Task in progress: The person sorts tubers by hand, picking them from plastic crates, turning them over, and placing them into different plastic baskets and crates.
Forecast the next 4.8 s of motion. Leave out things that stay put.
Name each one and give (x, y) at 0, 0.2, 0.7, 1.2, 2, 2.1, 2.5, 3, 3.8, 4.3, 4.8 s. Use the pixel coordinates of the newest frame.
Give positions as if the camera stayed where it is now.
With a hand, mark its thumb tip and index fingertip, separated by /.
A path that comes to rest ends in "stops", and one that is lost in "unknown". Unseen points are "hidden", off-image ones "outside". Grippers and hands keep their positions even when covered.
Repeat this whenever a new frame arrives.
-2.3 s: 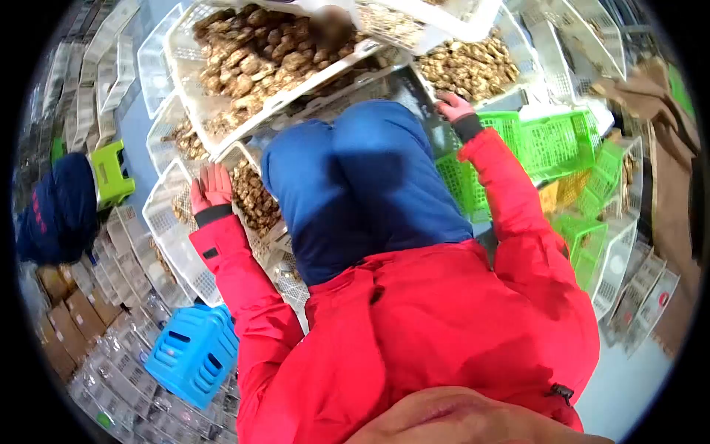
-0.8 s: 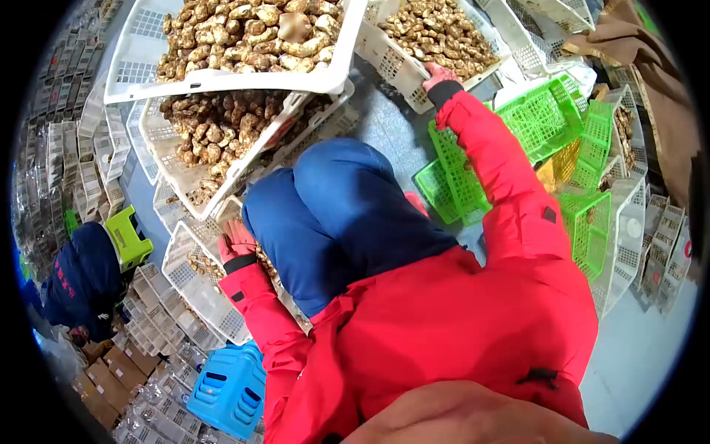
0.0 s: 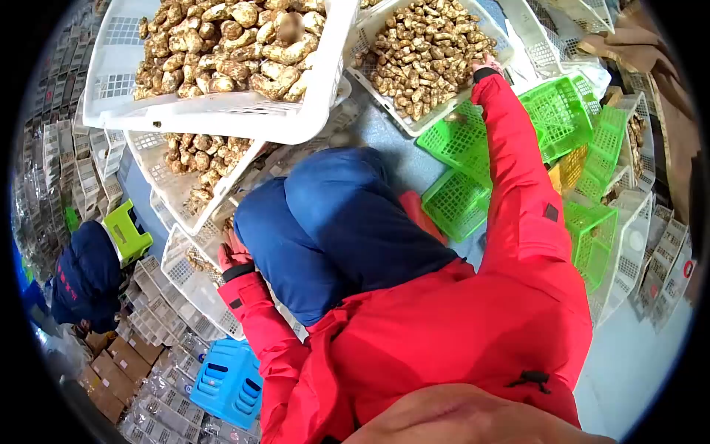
white basket with blue round label: (222, 61) (222, 61) (222, 61) (222, 61) (222, 61) (222, 61) (222, 61) (172, 101) (510, 4) (477, 18) (313, 29)
white basket of small tubers: (427, 58) (428, 60) (419, 70) stops
small pale tuber: hidden hidden hidden (448, 45) (416, 36) (418, 37) (445, 43) hidden hidden hidden hidden
left hand: (219, 248)/(224, 233) (218, 247)/(223, 232) (218, 251)/(222, 238) (218, 249)/(224, 233) (218, 249)/(222, 235) (219, 249)/(223, 236) (221, 249)/(224, 235) (214, 246)/(215, 232) (203, 254)/(204, 240) (206, 268)/(207, 255) (186, 255)/(193, 235)
right hand: (471, 64)/(480, 56) (464, 73)/(473, 68) (439, 44)/(447, 30) (448, 46)/(448, 36) (423, 42)/(419, 22) (424, 44)/(420, 23) (447, 27)/(445, 21) outside (573, 36)/(583, 33) (566, 48)/(564, 45) (272, 28)/(254, 20)

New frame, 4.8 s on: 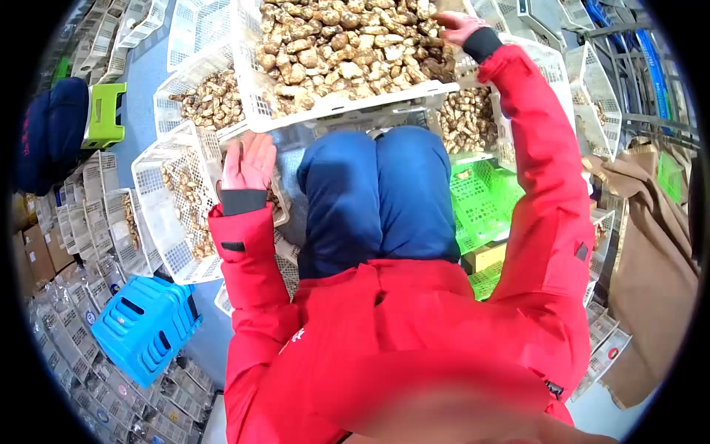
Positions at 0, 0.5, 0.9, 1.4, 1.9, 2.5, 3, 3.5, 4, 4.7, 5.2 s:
long pale tuber: hidden (446, 32) (518, 71) hidden hidden hidden hidden hidden hidden hidden hidden
brown and cream tuber: hidden hidden hidden hidden hidden (359, 51) (326, 62) (185, 88) hidden hidden hidden
thick pale tuber: hidden hidden hidden hidden hidden hidden hidden (375, 7) (313, 69) (175, 115) hidden
small mottled tuber: hidden hidden hidden hidden hidden hidden hidden hidden hidden (357, 35) (332, 54)
left hand: (232, 147)/(252, 132) (213, 137)/(224, 121) (244, 91)/(259, 79) (257, 85)/(278, 74) (333, 52)/(325, 41) (277, 71)/(288, 62) (302, 61)/(312, 58) (191, 74)/(183, 79) (305, 59)/(316, 54) (179, 105)/(184, 103) (251, 89)/(265, 77)
right hand: (451, 33)/(440, 16) (464, 32)/(443, 14) (506, 71)/(508, 46) (390, 14)/outside (393, 12)/outside (366, 63)/(357, 46) (337, 64)/(329, 43) (373, 13)/outside (327, 22)/(313, 14) (370, 33)/(360, 20) (337, 49)/(321, 35)

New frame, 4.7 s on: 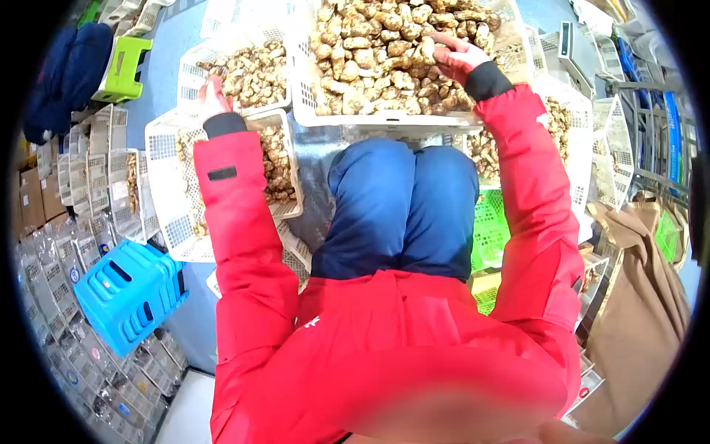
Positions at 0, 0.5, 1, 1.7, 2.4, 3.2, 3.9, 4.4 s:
small mottled tuber: (426, 50) (413, 68) (216, 153) hidden hidden hidden hidden hidden
thick cream tuber: hidden hidden hidden (417, 33) (323, 89) hidden hidden hidden
left hand: (219, 75)/(222, 73) (318, 80)/(331, 70) (213, 145)/(230, 126) (338, 84)/(344, 77) (319, 90)/(336, 81) (331, 87)/(350, 78) (334, 83)/(354, 76) (336, 81)/(358, 75)
right hand: (442, 53)/(430, 35) (424, 66)/(404, 45) (403, 60)/(399, 41) (420, 40)/(410, 19) (395, 56)/(384, 42) (428, 74)/(409, 49) (494, 72)/(496, 51) (477, 46)/(466, 32)

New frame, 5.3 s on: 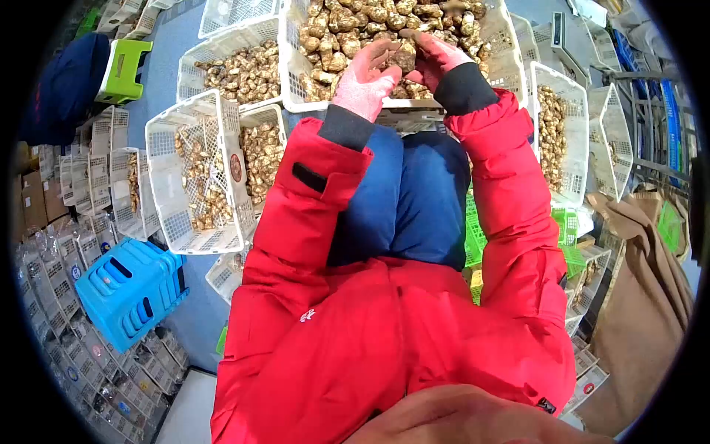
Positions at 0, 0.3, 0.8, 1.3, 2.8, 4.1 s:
brown-capped tuber: (404, 57) (391, 53) (401, 50) (408, 56) (510, 92) hidden
left hand: (395, 76)/(385, 43) (365, 62)/(376, 51) (370, 59)/(384, 54) (379, 61)/(404, 65) (348, 60)/(374, 62) (374, 64)/(398, 67)
right hand: (423, 37)/(404, 30) (419, 40)/(402, 22) (407, 47)/(401, 18) (416, 53)/(403, 25) (529, 90)/(513, 77) (515, 87)/(509, 65)

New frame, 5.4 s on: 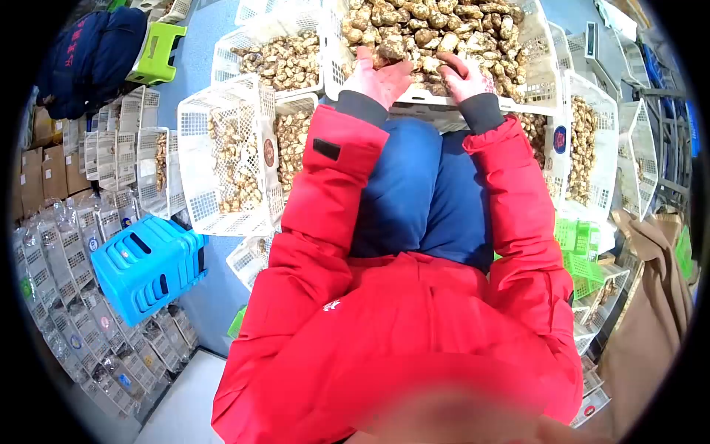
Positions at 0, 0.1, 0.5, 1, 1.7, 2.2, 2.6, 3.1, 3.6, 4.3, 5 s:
dark brown tuber: (392, 50) (393, 51) (414, 53) hidden hidden hidden hidden hidden hidden hidden hidden
brown-capped tuber: hidden hidden hidden hidden hidden (511, 14) (524, 35) (580, 138) hidden hidden hidden
oblong cream tuber: hidden hidden hidden hidden hidden hidden hidden hidden (514, 37) (469, 134) hidden
left hand: (357, 47)/(391, 55) (359, 48)/(391, 56) (403, 55)/(418, 62) (387, 57)/(408, 69) (416, 58)/(431, 64) (386, 50)/(406, 53) (383, 48)/(402, 51) (386, 47)/(402, 51) (385, 49)/(405, 52) (469, 71)/(467, 62) (371, 47)/(382, 41)
right hand: (445, 69)/(441, 56) (444, 64)/(438, 49) (433, 33)/(409, 25) (441, 47)/(425, 41) (557, 115)/(554, 101) (500, 22)/(512, 16) (537, 33)/(526, 15) (585, 129)/(582, 115) (522, 42)/(520, 39) (490, 83)/(484, 59) (552, 92)/(543, 77)

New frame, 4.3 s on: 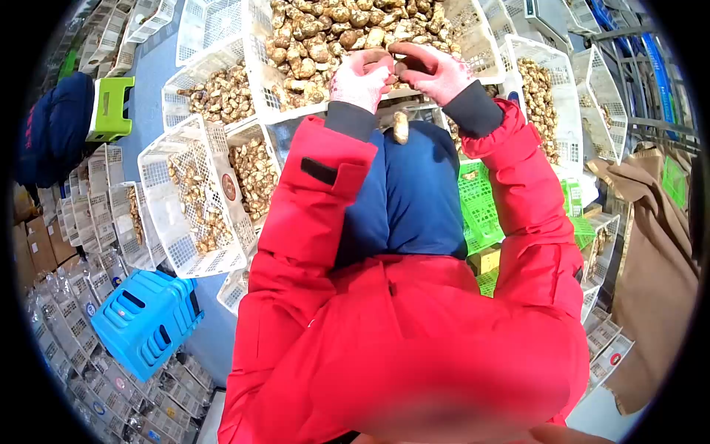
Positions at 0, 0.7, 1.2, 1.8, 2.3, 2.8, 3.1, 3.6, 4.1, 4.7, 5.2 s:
slender white tuber: hidden hidden hidden (406, 33) (387, 33) hidden hidden hidden hidden hidden hidden
pale mottled tuber: hidden hidden hidden hidden hidden hidden (442, 38) (428, 61) (514, 80) hidden hidden
left hand: (386, 62)/(385, 54) (284, 67)/(297, 56) (295, 65)/(305, 60) (348, 59)/(337, 38) (373, 51)/(391, 61) (334, 49)/(355, 50) (328, 51)/(350, 51) (413, 61)/(411, 53) (374, 49)/(378, 49) (397, 63)/(414, 65) (420, 69)/(418, 60)
right hand: (410, 68)/(400, 46) (483, 60)/(472, 47) (447, 26)/(452, 17) (425, 30)/(412, 16) (399, 43)/(379, 11) (484, 62)/(477, 35) (457, 44)/(442, 31) (440, 72)/(427, 41) (502, 83)/(503, 58) (467, 37)/(449, 20) (447, 51)/(429, 19)

